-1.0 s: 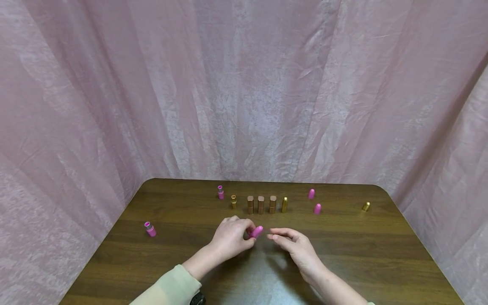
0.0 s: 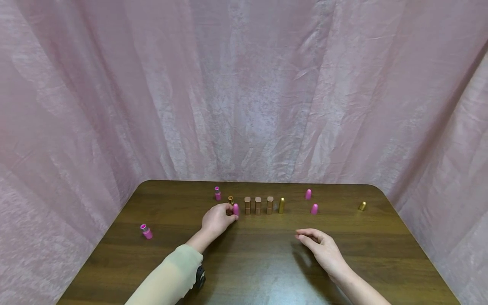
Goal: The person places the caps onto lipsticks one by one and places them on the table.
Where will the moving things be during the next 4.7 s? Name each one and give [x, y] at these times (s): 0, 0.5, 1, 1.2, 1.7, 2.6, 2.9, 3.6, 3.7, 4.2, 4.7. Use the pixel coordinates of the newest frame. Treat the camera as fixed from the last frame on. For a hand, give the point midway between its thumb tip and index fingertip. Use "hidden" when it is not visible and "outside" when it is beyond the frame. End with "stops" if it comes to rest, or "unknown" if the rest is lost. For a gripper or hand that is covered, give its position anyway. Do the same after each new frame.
gold lipstick cap: [362, 206] [362, 206] [362, 206] [362, 206] [362, 206] [362, 206] [362, 206] [362, 205] [362, 204] [360, 203] [347, 206]
left hand: [235, 214] [237, 210] [236, 211] [236, 213] [234, 225] [280, 254] [292, 258] [303, 257] [303, 257] [298, 256] [275, 246]
right hand: [295, 232] [297, 233] [299, 233] [303, 233] [323, 227] [366, 212] [366, 208] [360, 204] [361, 204] [357, 202] [341, 206]

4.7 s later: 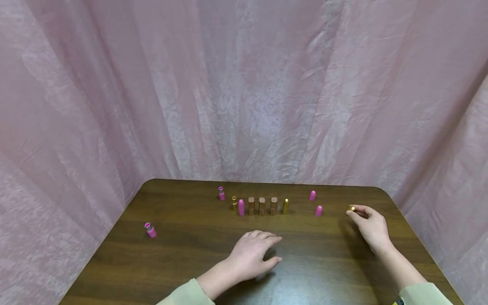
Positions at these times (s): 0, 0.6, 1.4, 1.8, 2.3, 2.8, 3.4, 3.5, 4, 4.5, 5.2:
gold lipstick cap: [352, 208] [328, 221] [319, 229] [318, 229] [318, 230] [319, 231] [318, 231] [318, 231] [315, 231] [304, 232] [292, 235]
gold lipstick base: [234, 203] [234, 203] [234, 203] [234, 203] [234, 202] [234, 202] [222, 208] [222, 210] [235, 224] [255, 231] [269, 235]
left hand: [279, 247] [253, 241] [224, 213] [229, 205] [232, 204] [232, 204] [220, 211] [220, 213] [232, 226] [252, 232] [264, 236]
right hand: [346, 208] [324, 218] [317, 226] [316, 227] [316, 228] [317, 228] [315, 229] [315, 228] [312, 228] [301, 229] [290, 232]

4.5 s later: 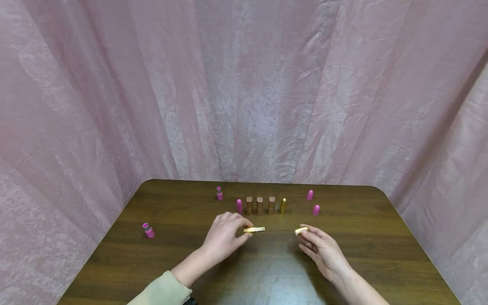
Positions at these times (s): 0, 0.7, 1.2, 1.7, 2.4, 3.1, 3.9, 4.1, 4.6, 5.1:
gold lipstick cap: [301, 230] [289, 233] [284, 235] [281, 236] [281, 238] [272, 238] [227, 211] [225, 207] [227, 203] [228, 203]
gold lipstick base: [253, 230] [266, 233] [268, 235] [268, 236] [269, 238] [265, 241] [227, 216] [226, 213] stops
left hand: [250, 231] [262, 235] [265, 236] [266, 237] [267, 239] [263, 242] [225, 216] [225, 212] [226, 208] [224, 208]
right hand: [298, 228] [288, 231] [282, 233] [279, 234] [278, 237] [269, 237] [293, 233] [296, 235] [301, 237] [309, 234]

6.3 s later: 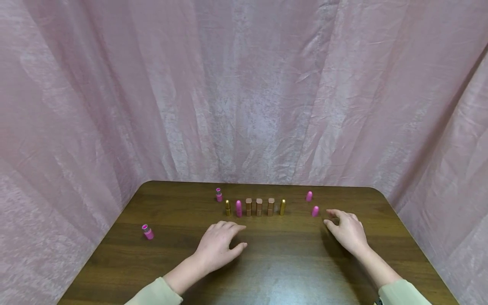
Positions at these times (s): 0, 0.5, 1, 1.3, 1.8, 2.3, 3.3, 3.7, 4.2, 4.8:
pink lipstick cap: [315, 211] [315, 211] [315, 210] [315, 210] [318, 208] [322, 211] [321, 221] [319, 222] [320, 224] [321, 228]
left hand: [243, 235] [269, 252] [281, 256] [282, 258] [278, 258] [263, 251] [184, 216] [149, 212] [144, 231] [147, 233]
right hand: [323, 214] [317, 211] [313, 210] [312, 210] [313, 208] [317, 210] [315, 218] [315, 219] [315, 222] [320, 227]

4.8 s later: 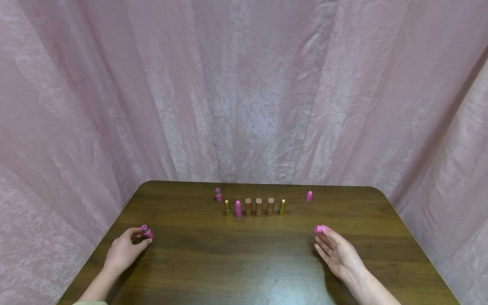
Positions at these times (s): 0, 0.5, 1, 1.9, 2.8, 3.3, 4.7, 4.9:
pink lipstick cap: [321, 229] [321, 229] [321, 229] [321, 230] [306, 227] [292, 228] [278, 229] [278, 229]
pink lipstick base: [147, 232] [147, 231] [152, 228] [194, 227] [243, 226] [258, 227] [265, 229] [265, 230]
left hand: [146, 234] [148, 233] [153, 231] [194, 230] [242, 227] [255, 228] [264, 230] [264, 230]
right hand: [320, 227] [320, 228] [320, 227] [320, 228] [302, 224] [289, 225] [275, 227] [275, 226]

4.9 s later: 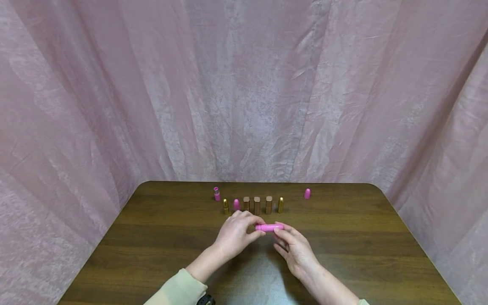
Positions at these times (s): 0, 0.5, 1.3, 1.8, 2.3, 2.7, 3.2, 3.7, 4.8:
pink lipstick cap: [276, 227] [276, 229] [261, 231] [221, 216] [213, 203] stops
pink lipstick base: [262, 228] [263, 229] [253, 236] [219, 221] [214, 210] stops
left hand: [262, 229] [263, 230] [253, 236] [220, 223] [213, 209] [213, 207] [212, 206] [204, 203] [259, 253]
right hand: [273, 224] [271, 227] [265, 231] [289, 227] [304, 227] [306, 228] [308, 228] [319, 217] [312, 196]

